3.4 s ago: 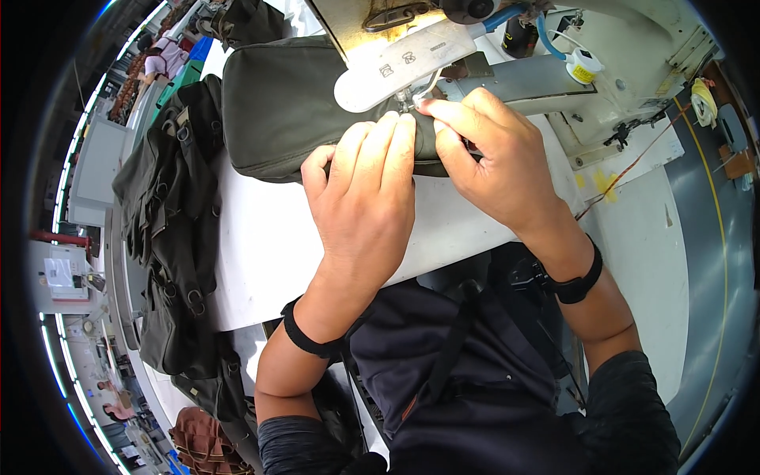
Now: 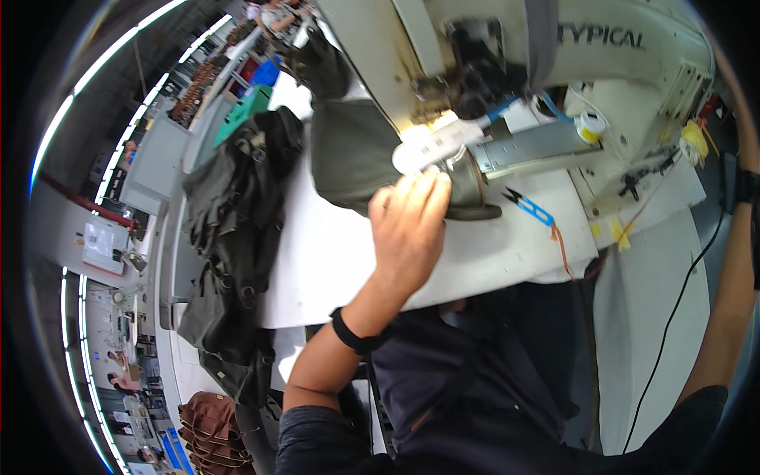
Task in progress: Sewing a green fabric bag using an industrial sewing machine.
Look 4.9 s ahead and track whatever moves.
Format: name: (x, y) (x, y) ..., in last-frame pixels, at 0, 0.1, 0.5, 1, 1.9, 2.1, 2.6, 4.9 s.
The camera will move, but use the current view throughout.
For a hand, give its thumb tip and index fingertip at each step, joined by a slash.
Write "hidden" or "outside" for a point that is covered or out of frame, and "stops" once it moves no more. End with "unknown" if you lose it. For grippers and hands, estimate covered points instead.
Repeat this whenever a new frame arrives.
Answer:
dark green fabric bag: (380, 160) (382, 159) (378, 159) (427, 178) (434, 164) (434, 162) (436, 167) (349, 120)
left hand: (430, 215)/(445, 181) (433, 212)/(445, 178) (484, 258)/(436, 200) (424, 200)/(416, 151) (417, 194)/(439, 179) (419, 194)/(439, 180) (424, 190)/(439, 177) (352, 158)/(366, 138)

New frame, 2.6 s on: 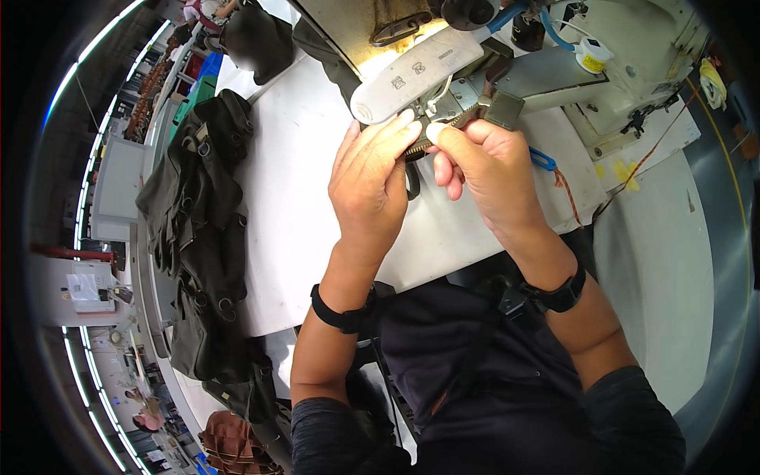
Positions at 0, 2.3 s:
dark green fabric bag: (410, 116) (295, 85)
left hand: (398, 148)/(415, 128) (306, 126)/(318, 101)

